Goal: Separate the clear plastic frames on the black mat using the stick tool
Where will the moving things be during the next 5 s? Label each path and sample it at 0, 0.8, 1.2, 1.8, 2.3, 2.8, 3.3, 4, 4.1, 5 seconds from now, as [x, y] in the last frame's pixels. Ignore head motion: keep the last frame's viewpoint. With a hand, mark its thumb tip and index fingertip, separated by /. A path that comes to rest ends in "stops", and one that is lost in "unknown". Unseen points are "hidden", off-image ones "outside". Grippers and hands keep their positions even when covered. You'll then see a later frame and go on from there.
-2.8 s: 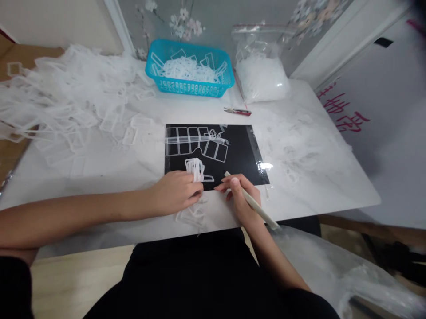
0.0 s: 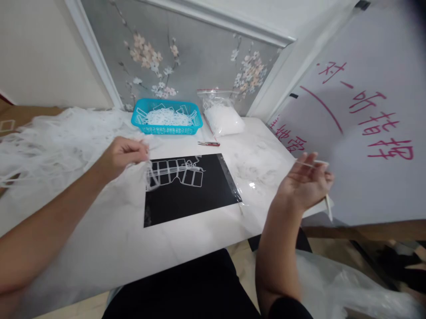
white stick tool: [328, 204] [240, 185] [224, 194] [207, 222] [208, 231] [224, 239] [217, 240] [203, 190] [198, 183] [212, 168]
bunch of clear plastic frames: [144, 151] [180, 169] [176, 167] [172, 173] [173, 176] [150, 160] [172, 183] [163, 172] [164, 172] [148, 176]
tangled clear plastic strip: [150, 175] [197, 176] [193, 177] [190, 179] [192, 182] [175, 183] [189, 200] [175, 181] [175, 181] [189, 180]
left hand: [154, 153]/[140, 166] [191, 183]/[191, 188] [191, 182]/[189, 187] [190, 190]/[189, 197] [188, 197]/[188, 203] [165, 176]/[162, 183] [194, 196]/[191, 210] [176, 172]/[177, 168] [178, 175]/[175, 172] [157, 178]/[162, 171]
right hand: [315, 163]/[320, 174] [209, 166]/[220, 170] [202, 176]/[215, 176] [194, 198]/[190, 196] [196, 203]/[188, 202] [203, 209]/[199, 212] [204, 213]/[193, 216] [183, 175]/[181, 182] [179, 171]/[177, 178] [191, 168]/[202, 168]

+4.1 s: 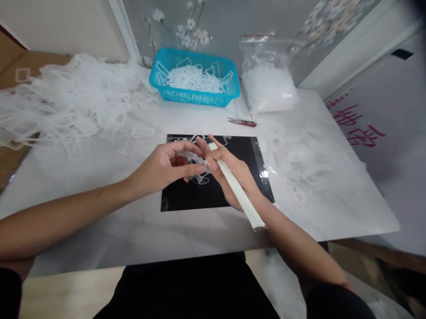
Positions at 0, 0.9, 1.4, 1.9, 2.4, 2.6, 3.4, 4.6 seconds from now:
white stick tool: [235, 184] [255, 165] [246, 185] [275, 209] [253, 236] [253, 235] [256, 231] [257, 224]
bunch of clear plastic frames: [186, 158] [167, 158] [171, 164] [196, 162] [216, 170] [216, 169] [218, 164] [214, 167]
tangled clear plastic strip: [200, 172] [215, 169] [213, 178] [219, 173] [226, 182] [226, 182] [227, 179] [225, 183]
left hand: [206, 166]/[201, 159] [178, 164]/[183, 153] [186, 172]/[191, 161] [206, 186]/[209, 185] [218, 189]/[214, 190] stops
right hand: [208, 162]/[205, 171] [221, 155]/[235, 157] [220, 164]/[228, 167] [249, 184]/[241, 188] [227, 204]/[231, 214] [227, 203]/[231, 213] [226, 200]/[235, 212] [226, 195]/[233, 205]

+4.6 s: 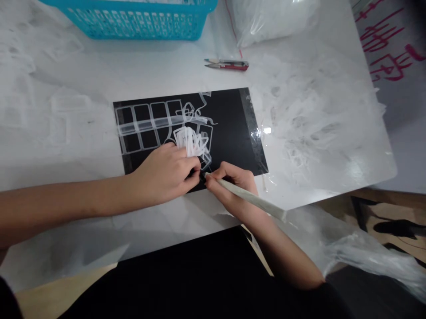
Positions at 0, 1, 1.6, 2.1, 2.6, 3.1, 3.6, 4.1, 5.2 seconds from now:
white stick tool: [248, 197] [256, 193] [173, 159] [230, 166] [204, 163] [171, 160] stops
bunch of clear plastic frames: [190, 143] outside hidden hidden hidden hidden hidden [382, 22] hidden
clear plastic grid strip: [160, 124] [160, 124] [184, 135] [197, 151] hidden hidden hidden hidden hidden
tangled clear plastic strip: [205, 161] [181, 180] [176, 180] [197, 181] hidden hidden hidden hidden hidden
right hand: [208, 177]/[217, 188] [218, 164]/[213, 171] [150, 155]/[158, 141] [224, 149]/[230, 158] unknown

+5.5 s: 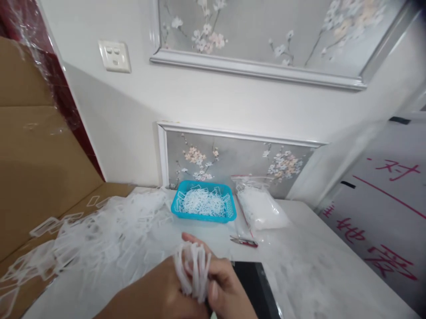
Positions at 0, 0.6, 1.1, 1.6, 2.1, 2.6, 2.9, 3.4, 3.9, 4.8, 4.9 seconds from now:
bunch of clear plastic frames: [193, 270] [231, 253] [246, 228] [235, 234] [237, 242] [237, 256] [238, 245] [235, 238] [231, 245] [230, 249] [230, 249]
left hand: outside [230, 312]/[236, 283] [224, 228]/[225, 216] [228, 228]/[225, 232] [228, 236]/[229, 242] [223, 246]/[223, 255] [218, 235]/[223, 231] [208, 228]/[214, 211] [221, 230]/[221, 222] [228, 238]/[224, 226] [229, 243]/[220, 225]
right hand: [199, 293]/[196, 275] [254, 257]/[218, 227] [248, 219]/[236, 209] [219, 239]/[219, 215] [222, 257]/[225, 224] [242, 278]/[224, 231] [269, 226]/[220, 213] [265, 220]/[223, 213] [245, 230]/[210, 215] [239, 244]/[200, 240] [236, 244]/[200, 239]

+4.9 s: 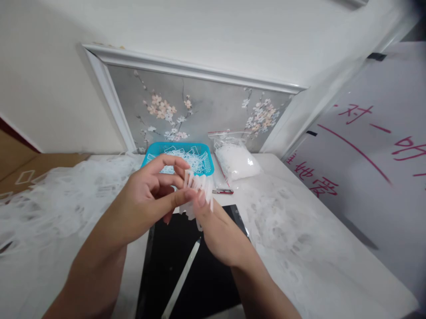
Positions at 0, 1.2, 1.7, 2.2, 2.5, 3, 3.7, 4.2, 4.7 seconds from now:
left hand: [197, 188]/[188, 172] [202, 189]/[182, 181] [202, 196]/[186, 183] [191, 190]/[178, 181] [199, 198]/[187, 184] [202, 205]/[192, 189] [201, 199]/[188, 190] [200, 196]/[191, 194] [201, 194]/[193, 191]
right hand: [202, 184]/[156, 189] [208, 167]/[178, 159] [211, 165]/[170, 163] [224, 159]/[177, 171] [222, 160]/[175, 176] [218, 162]/[174, 178] [218, 164]/[176, 177] [210, 169]/[175, 187] [207, 172]/[172, 188]

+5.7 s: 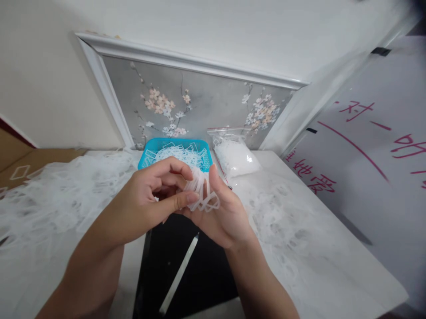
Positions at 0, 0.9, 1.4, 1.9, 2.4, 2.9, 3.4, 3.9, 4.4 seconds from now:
bunch of clear plastic frames: [201, 191] [202, 192] [202, 192] [201, 193] [204, 185] [196, 195] [201, 186] [208, 184] [206, 185]
left hand: [200, 193]/[189, 184] [198, 188]/[202, 178] [199, 188]/[203, 180] [197, 197]/[202, 181] [196, 186]/[196, 169] [191, 181]/[190, 161] [190, 178]/[189, 164] [191, 173]/[192, 169] [191, 174]/[194, 172]
right hand: [212, 159]/[171, 178] [215, 157]/[158, 182] [210, 161]/[160, 177] [208, 160]/[159, 175] [201, 170]/[172, 163] [151, 256]/[148, 202] [170, 193]/[160, 177] [187, 174]/[168, 178] [190, 174]/[167, 178]

